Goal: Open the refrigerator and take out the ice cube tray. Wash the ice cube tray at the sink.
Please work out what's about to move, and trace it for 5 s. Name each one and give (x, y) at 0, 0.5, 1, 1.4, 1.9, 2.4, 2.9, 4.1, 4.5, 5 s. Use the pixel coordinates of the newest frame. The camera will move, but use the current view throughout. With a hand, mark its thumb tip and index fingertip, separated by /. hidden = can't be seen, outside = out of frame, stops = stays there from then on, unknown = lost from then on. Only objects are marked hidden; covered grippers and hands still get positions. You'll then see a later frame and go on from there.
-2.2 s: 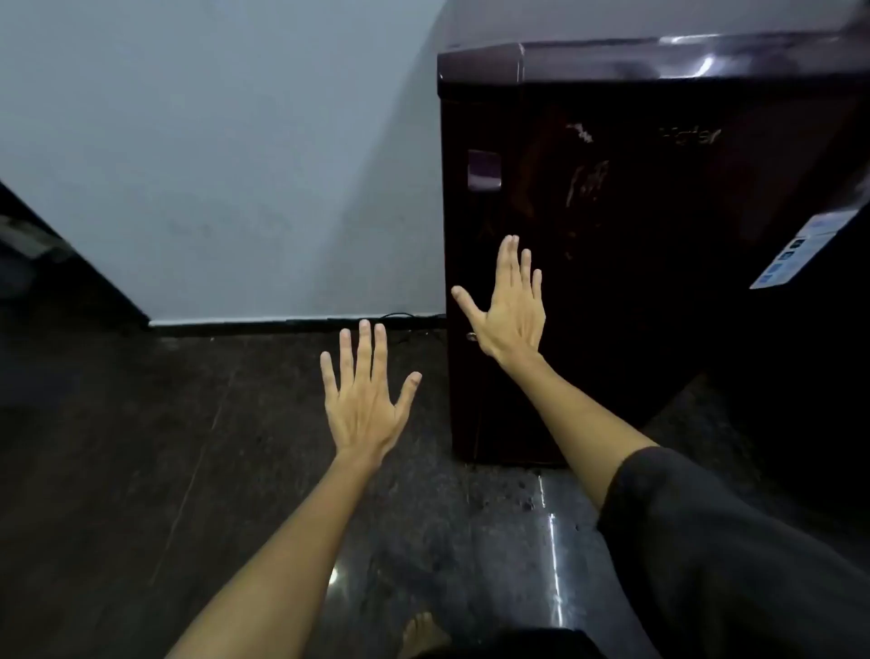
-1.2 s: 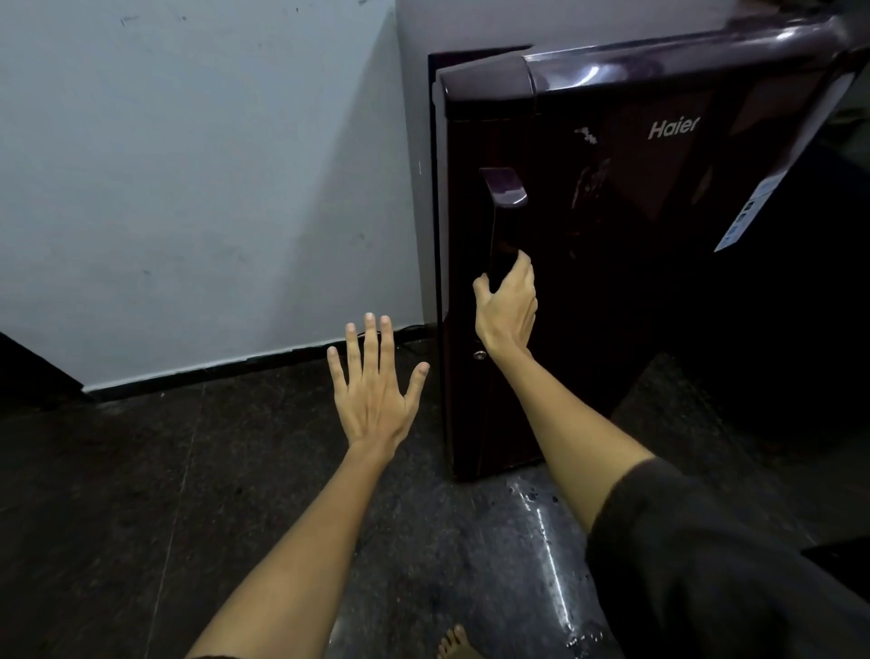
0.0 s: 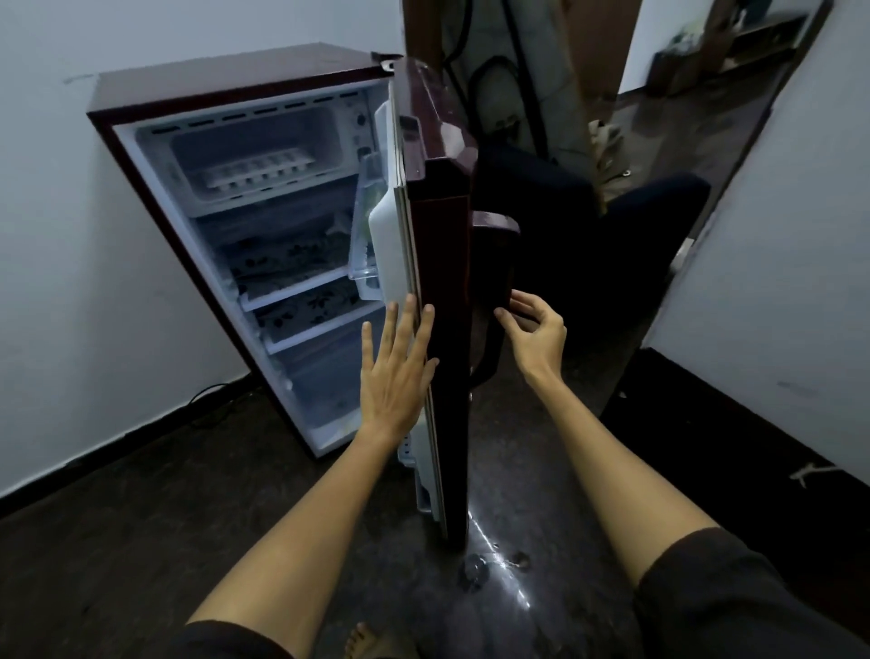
maroon refrigerator door: (432, 292) (465, 275) (478, 282) (506, 285) stops
white ice cube tray: (260, 170) (260, 170) (260, 170) (260, 170) (260, 170) (260, 170) (261, 166) (324, 354) (462, 505) outside
left hand: (433, 358)/(421, 304) (518, 340)/(524, 288) (494, 385)/(491, 334) (380, 425)/(354, 389) (273, 284)/(243, 267) (253, 178)/(210, 163) (257, 174)/(211, 167) (284, 345)/(278, 310) (418, 419)/(433, 393) (749, 587)/(779, 570)
right hand: (499, 310)/(509, 295) (570, 296)/(583, 276) (557, 382)/(574, 366) (421, 424)/(438, 409) (309, 283)/(327, 276) (293, 156)/(307, 146) (308, 147)/(313, 146) (397, 391)/(395, 403) (559, 634)/(530, 620) outside

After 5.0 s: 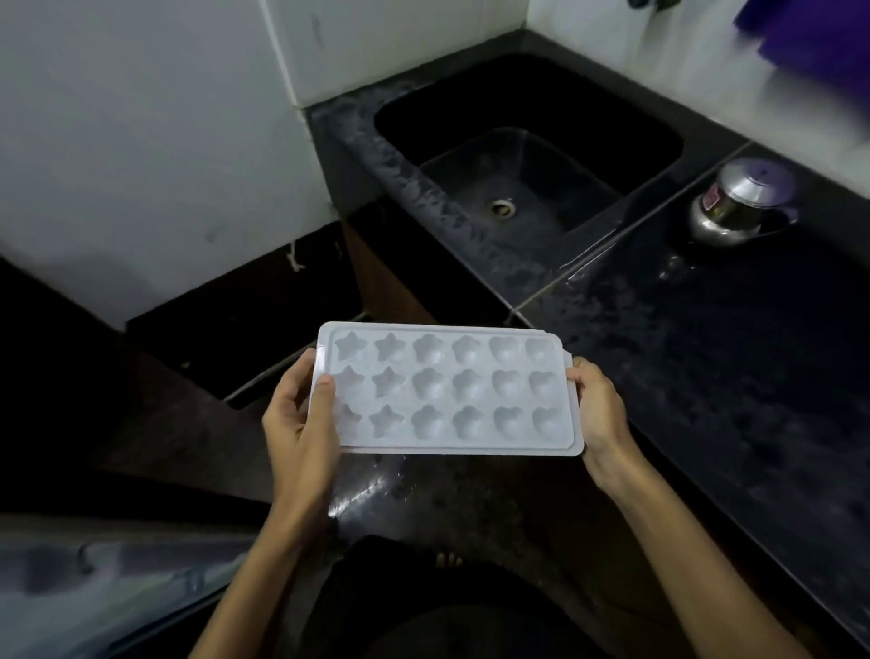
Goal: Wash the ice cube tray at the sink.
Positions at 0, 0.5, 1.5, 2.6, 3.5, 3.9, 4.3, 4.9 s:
white ice cube tray: (447, 389) (465, 224) (502, 102) (523, 88) (534, 76) (547, 50) stops
left hand: (326, 373)/(319, 344) (383, 166)/(386, 155) (468, 61)/(470, 65) (495, 47)/(496, 50) (505, 34)/(505, 38) (517, 12)/(516, 14) (517, 16)/(517, 22) (521, 16)/(521, 20)
right hand: (567, 369)/(548, 382) (564, 224)/(548, 228) (616, 56)/(607, 94) outside (534, 37)/(587, 51) (522, 39)/(576, 42) (529, 46)/(586, 48) (536, 28)/(596, 32)

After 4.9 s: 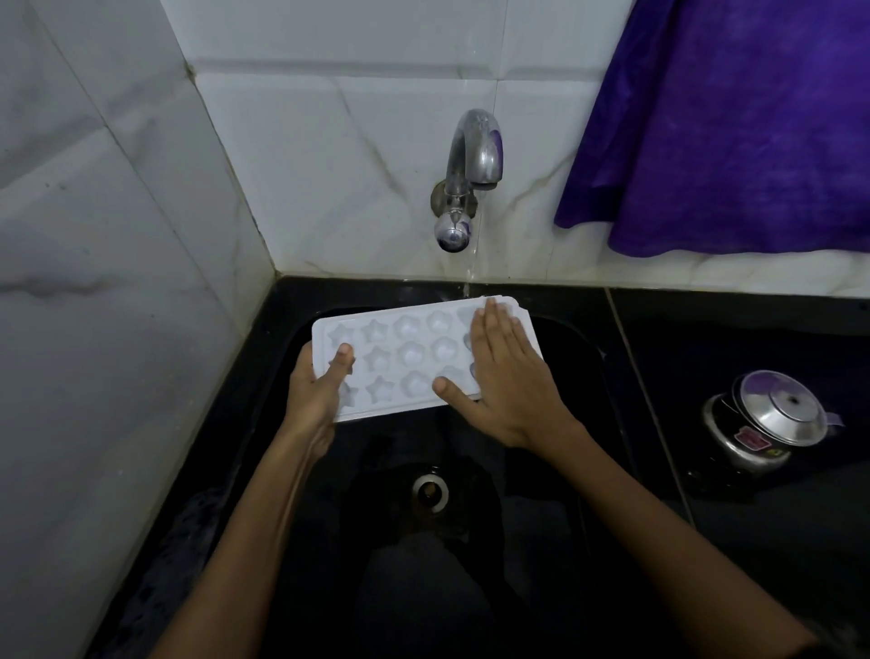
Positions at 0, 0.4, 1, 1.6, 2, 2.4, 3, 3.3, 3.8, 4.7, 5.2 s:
white ice cube tray: (426, 356) (429, 352) (452, 340) (448, 333) (450, 329) (440, 328) (473, 337) (464, 343) (471, 334) (485, 333) (510, 340)
left hand: (348, 338)/(342, 334) (352, 332)/(346, 325) (372, 319)/(364, 312) (349, 308)/(360, 308) (347, 306)/(362, 304) (339, 315)/(358, 313) (365, 317)/(390, 318) (359, 322)/(383, 323) (365, 306)/(389, 308) (377, 307)/(403, 309) (407, 313)/(438, 317)
right hand: (432, 386)/(469, 313) (438, 379)/(474, 310) (421, 389)/(444, 315) (437, 395)/(456, 325) (425, 378)/(449, 312) (458, 360)/(497, 304) (448, 358)/(480, 299) (459, 374)/(484, 311) (444, 362)/(475, 298) (451, 355)/(468, 296) (447, 355)/(463, 297)

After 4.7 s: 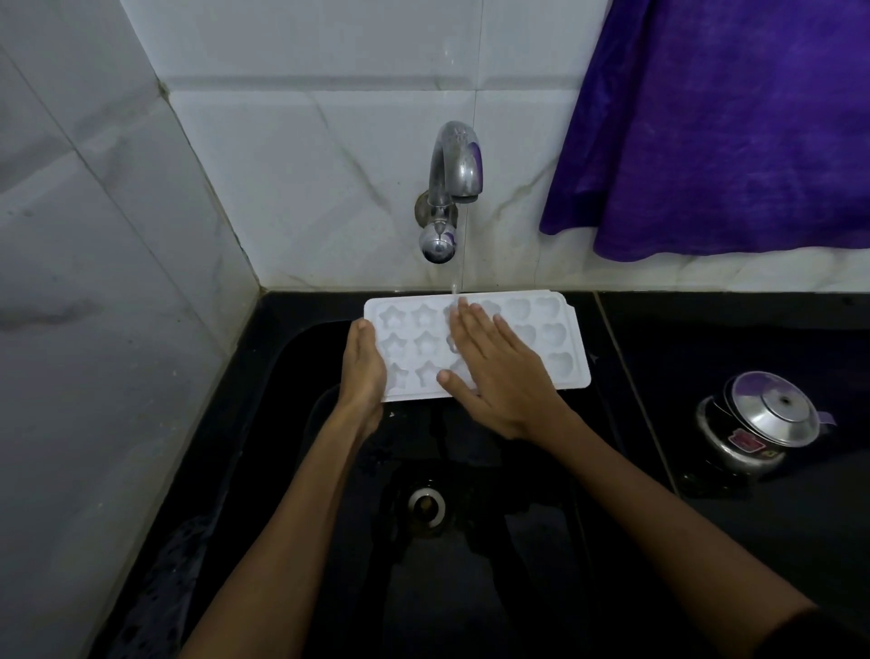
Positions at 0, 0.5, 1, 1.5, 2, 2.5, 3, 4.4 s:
white ice cube tray: (474, 344) (499, 350) (505, 348) (484, 320) (526, 344) (469, 320) (455, 426) (432, 392)
left hand: (363, 322)/(389, 323) (394, 327)/(426, 329) (396, 323)/(429, 327) (374, 313)/(417, 313) (414, 316)/(452, 320) (365, 305)/(390, 308) (346, 432)/(355, 394) (325, 389)/(347, 387)
right hand: (440, 369)/(455, 307) (436, 369)/(451, 309) (434, 352)/(436, 306) (430, 379)/(428, 331) (464, 360)/(472, 309) (548, 346)/(569, 299) (564, 417)/(566, 416) (564, 397)/(545, 388)

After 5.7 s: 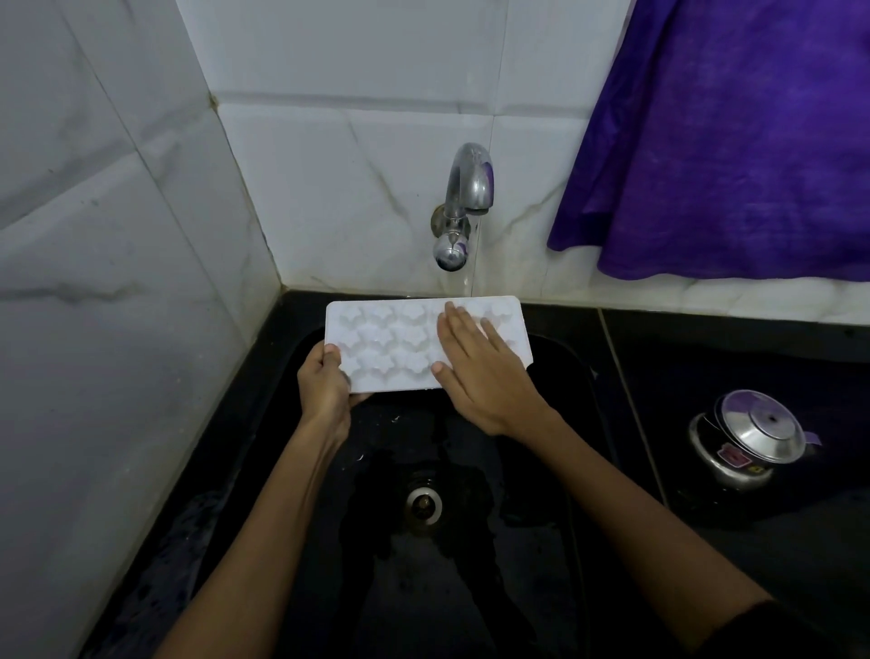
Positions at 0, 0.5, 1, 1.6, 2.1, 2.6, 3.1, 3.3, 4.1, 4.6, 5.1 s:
white ice cube tray: (427, 344) (455, 342) (455, 328) (523, 334) (515, 325) (470, 335) (456, 345) (455, 425) (456, 471) (411, 382) (390, 355)
left hand: (330, 345)/(342, 334) (362, 345)/(378, 336) (372, 329)/(389, 321) (424, 325)/(440, 316) (430, 325)/(438, 310) (381, 334)/(393, 327) (336, 344)/(361, 347) (342, 436)/(355, 440) (320, 442)/(344, 431) (317, 371)/(327, 369) (304, 351)/(309, 349)
right hand: (445, 361)/(452, 313) (441, 374)/(442, 325) (465, 361)/(487, 308) (443, 329)/(455, 290) (428, 342)/(418, 307) (537, 324)/(556, 306) (563, 341)/(573, 309) (570, 420)/(575, 403) (588, 494)/(579, 496) (553, 372)/(511, 345) (462, 318)/(460, 320)

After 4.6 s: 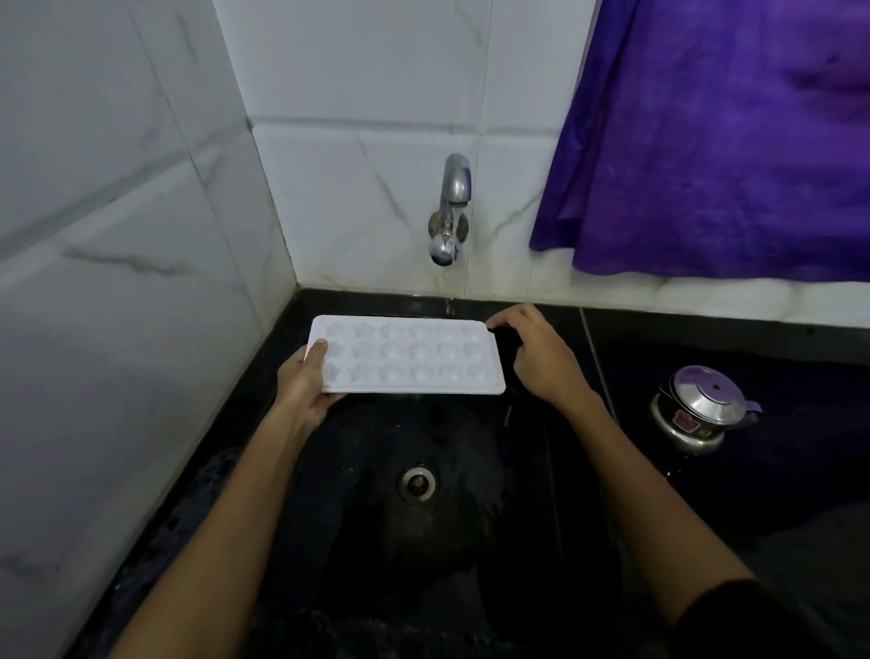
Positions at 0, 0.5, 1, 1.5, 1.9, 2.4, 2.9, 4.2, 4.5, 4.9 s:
white ice cube tray: (405, 355) (388, 334) (393, 332) (397, 331) (400, 333) (400, 328) (404, 329) (401, 319) (395, 317) (404, 321)
left hand: (326, 340)/(334, 342) (316, 325)/(320, 326) (322, 322)/(327, 322) (323, 320)/(330, 321) (326, 323)/(334, 325) (323, 317)/(332, 319) (329, 321)/(337, 321) (323, 313)/(330, 316) (318, 312)/(325, 313) (327, 312)/(335, 313)
right hand: (526, 346)/(490, 322) (449, 300)/(449, 306) (450, 303)/(451, 300) (449, 303)/(461, 302) (448, 306)/(458, 301) (452, 317)/(467, 326) (452, 320)/(475, 323) (449, 340)/(471, 329) (448, 337)/(465, 328) (456, 341)/(476, 337)

